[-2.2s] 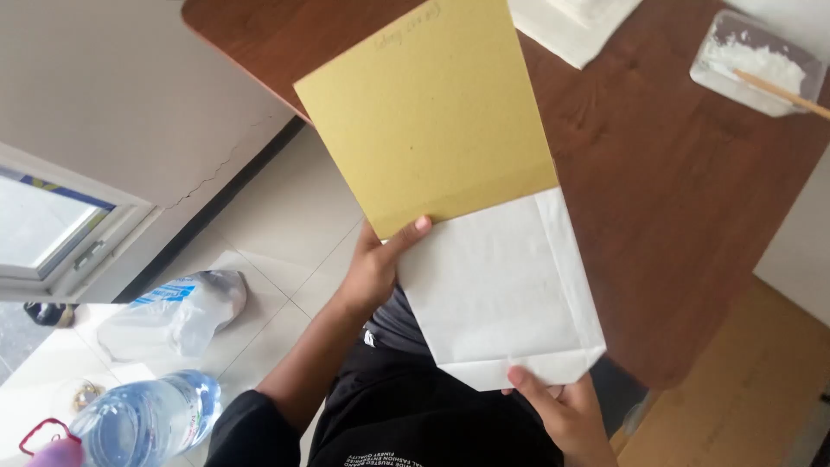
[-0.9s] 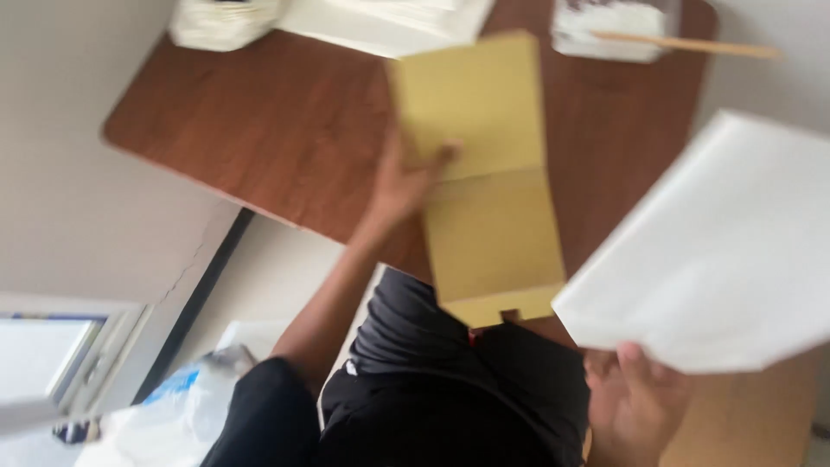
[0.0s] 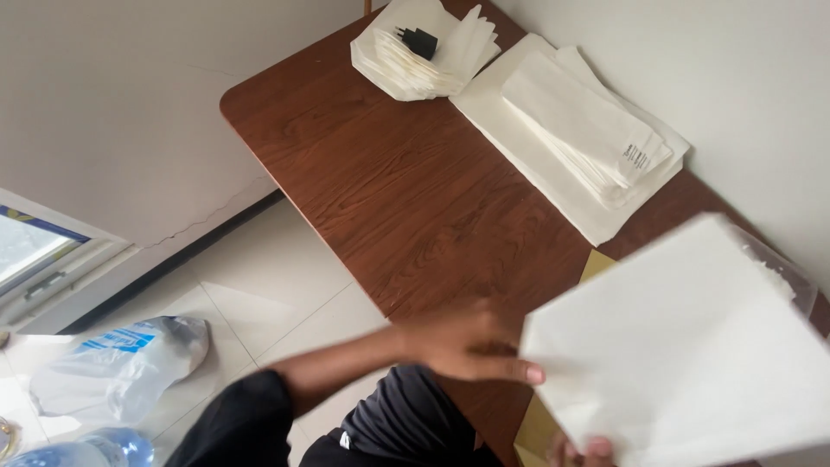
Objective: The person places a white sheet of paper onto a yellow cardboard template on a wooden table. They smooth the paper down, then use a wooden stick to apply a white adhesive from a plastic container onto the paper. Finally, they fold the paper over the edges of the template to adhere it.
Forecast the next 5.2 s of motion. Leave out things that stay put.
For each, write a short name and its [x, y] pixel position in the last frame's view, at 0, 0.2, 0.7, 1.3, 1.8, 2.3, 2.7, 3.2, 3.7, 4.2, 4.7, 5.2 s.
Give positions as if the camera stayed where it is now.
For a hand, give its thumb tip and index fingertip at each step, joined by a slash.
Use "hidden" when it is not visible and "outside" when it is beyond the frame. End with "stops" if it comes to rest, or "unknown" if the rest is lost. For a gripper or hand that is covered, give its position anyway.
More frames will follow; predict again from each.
white paper bag: hidden hidden [623, 172] [437, 19] [455, 24] [453, 39] stops
black plug charger: [419, 43] [419, 43] [427, 50] outside [442, 30] [446, 42] [438, 46] stops
white paper sheet: [551, 175] [551, 175] [551, 175] [551, 175] [551, 175] [551, 175] [551, 175] [551, 175] [551, 175] [551, 175] [551, 175] [678, 132]
bundle of printed white paper sleeves: [584, 119] [584, 119] [584, 119] [584, 119] [584, 119] [584, 119] [584, 119] [584, 119] [590, 116] [586, 110] [579, 102] [581, 100]
left hand: [538, 367]/[506, 365] [519, 127]/[510, 141] [424, 58]/[413, 46] outside [437, 30]/[424, 11] [466, 36]/[462, 25] [552, 155]/[566, 136] [590, 187]/[619, 152] [596, 142]/[631, 167] [571, 137]/[623, 136] [572, 131]/[622, 124] [573, 131]/[624, 122]

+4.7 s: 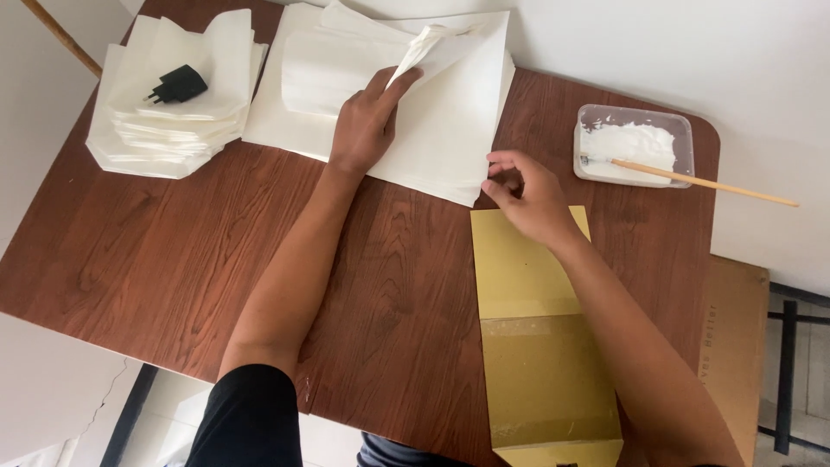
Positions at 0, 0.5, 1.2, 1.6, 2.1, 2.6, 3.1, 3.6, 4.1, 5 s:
yellow cardboard template: [538, 332] [538, 332] [538, 332] [538, 332] [538, 332] [544, 269] [555, 324] [294, 311] [427, 313] [560, 315]
white paper sheet: [421, 136] [419, 133] [421, 142] [572, 249] [584, 408] [618, 419] [662, 435] [601, 397] [576, 391] [575, 364]
bundle of printed white paper sleeves: [366, 65] [364, 63] [362, 60] [372, 79] [430, 120] stops
left hand: [375, 105]/[413, 73] [375, 104]/[413, 71] [378, 91]/[401, 80] [402, 126]/[411, 121] [473, 224]/[463, 207] [533, 276]/[521, 202] [555, 296]/[531, 294] [222, 334]/[162, 239] unknown
right hand: [487, 183]/[487, 162] [479, 140]/[488, 145] [527, 170]/[532, 188] [704, 372]/[698, 373] outside outside outside [724, 433]/[708, 426] [697, 428]/[710, 407] [620, 437]/[638, 387]

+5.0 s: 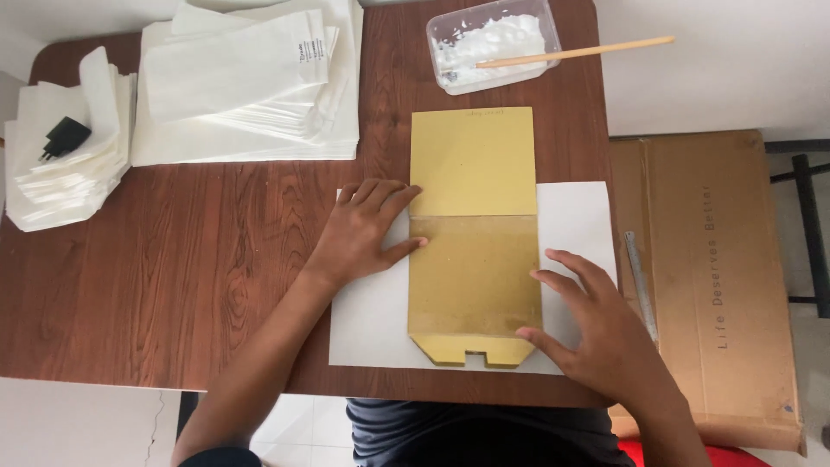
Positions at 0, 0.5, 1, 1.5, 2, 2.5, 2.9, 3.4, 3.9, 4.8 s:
yellow cardboard template: [473, 237] [462, 240] [453, 232] [459, 235] [463, 251] [462, 241] [482, 232] [476, 238] [473, 231] [485, 221]
white paper sheet: [469, 276] [454, 283] [453, 285] [453, 285] [444, 299] [450, 298] stops
left hand: [425, 239]/[417, 193] [410, 234]/[400, 178] [407, 235]/[401, 179] [412, 269]/[403, 181] [399, 244]/[392, 179] [391, 238]/[386, 179] [390, 242]/[384, 188] [397, 309]/[385, 253] [399, 310]/[380, 245] [398, 312]/[376, 246]
right hand: [523, 333]/[535, 280] [527, 364]/[514, 287] [516, 332]/[508, 283] [513, 318]/[517, 280] [505, 317]/[516, 266] [517, 286]/[518, 269] [528, 287]/[534, 263] [525, 304]/[521, 274] [529, 299]/[523, 265] [539, 290]/[544, 256]

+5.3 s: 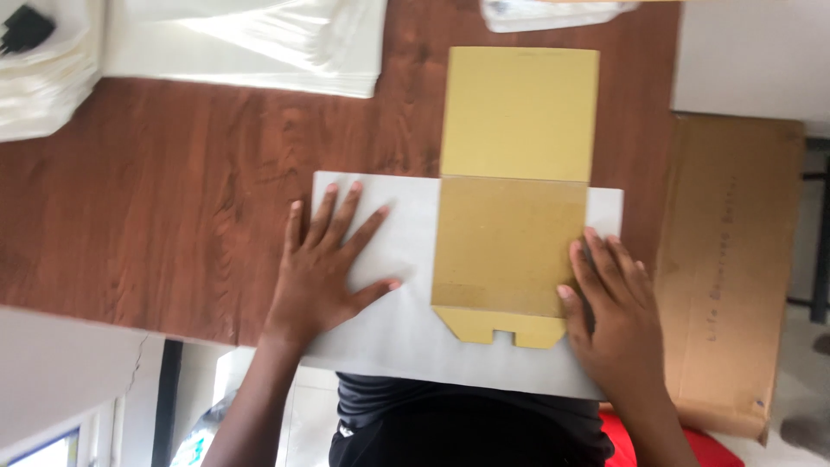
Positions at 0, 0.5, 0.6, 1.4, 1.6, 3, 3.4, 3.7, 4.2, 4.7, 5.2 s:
white paper sheet: [460, 282] [460, 282] [460, 282] [460, 282] [460, 282] [444, 280] [483, 266] [507, 270] [510, 274] [516, 289] [514, 291]
left hand: [401, 281]/[386, 206] [401, 282]/[389, 206] [401, 282]/[388, 206] [399, 280]/[385, 205] [399, 281]/[384, 205] [304, 361]/[316, 387] [547, 422]/[512, 419] [578, 387]/[552, 387] [573, 390]/[545, 393] [493, 307]/[493, 265] [479, 321]/[486, 254]
right hand: [566, 290]/[573, 247] [564, 294]/[575, 249] [563, 294]/[574, 250] [566, 297]/[574, 254] [563, 298]/[575, 253] [571, 292]/[573, 254] [595, 290]/[575, 251] [599, 299]/[578, 252] [580, 295]/[574, 250] [568, 296]/[569, 257] [571, 297]/[577, 251]

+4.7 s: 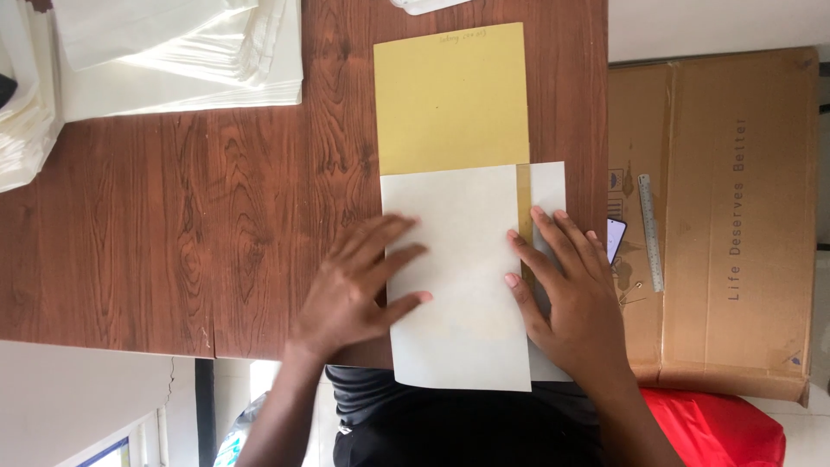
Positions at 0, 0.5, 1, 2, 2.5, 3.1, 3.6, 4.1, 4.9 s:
left hand: [433, 296]/[427, 254] [424, 311]/[423, 243] [426, 317]/[424, 246] [427, 320]/[423, 245] [429, 326]/[428, 248] [400, 360]/[436, 237] [379, 444]/[427, 327] [366, 462]/[416, 364] [425, 252]/[421, 196]
right hand: [512, 277]/[510, 236] [515, 277]/[516, 229] [511, 278]/[519, 228] [428, 280]/[401, 227] [475, 278]/[469, 205] [468, 312]/[470, 207] [463, 313]/[474, 203] [461, 308]/[473, 203] [470, 289]/[473, 202]

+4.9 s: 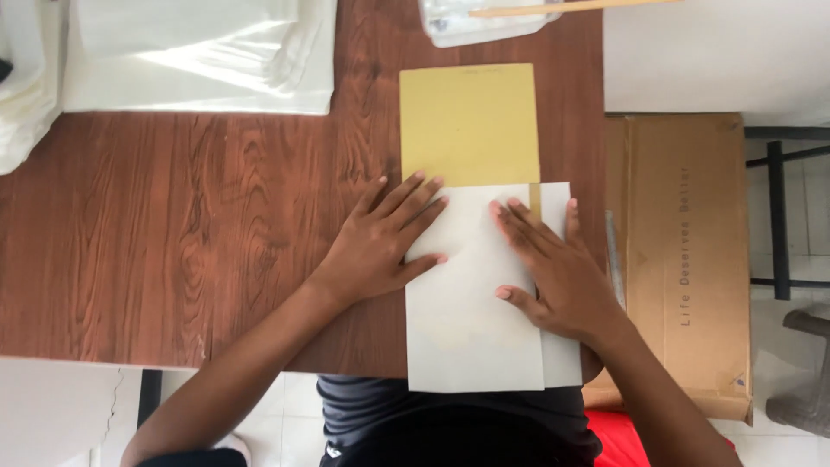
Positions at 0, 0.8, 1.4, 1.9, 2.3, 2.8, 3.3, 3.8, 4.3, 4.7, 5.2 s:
wooden glue stick: [577, 5] [577, 5] [577, 5] [577, 5] [577, 5] [577, 5] [577, 5] [577, 5] [577, 5] [577, 5] outside
left hand: [446, 255]/[445, 201] [445, 261]/[452, 202] [440, 261]/[448, 204] [449, 283]/[448, 208] [450, 287]/[450, 208] [454, 283]/[451, 205] [452, 281]/[452, 206] [451, 256]/[458, 201] stops
right hand: [490, 289]/[495, 208] [470, 277]/[464, 208] [507, 238]/[511, 193] [522, 236]/[521, 194] [522, 242]/[531, 196] [618, 204]/[588, 216] [615, 209]/[588, 212] [598, 204]/[576, 207] [597, 195]/[574, 206] [651, 114]/[635, 128] outside

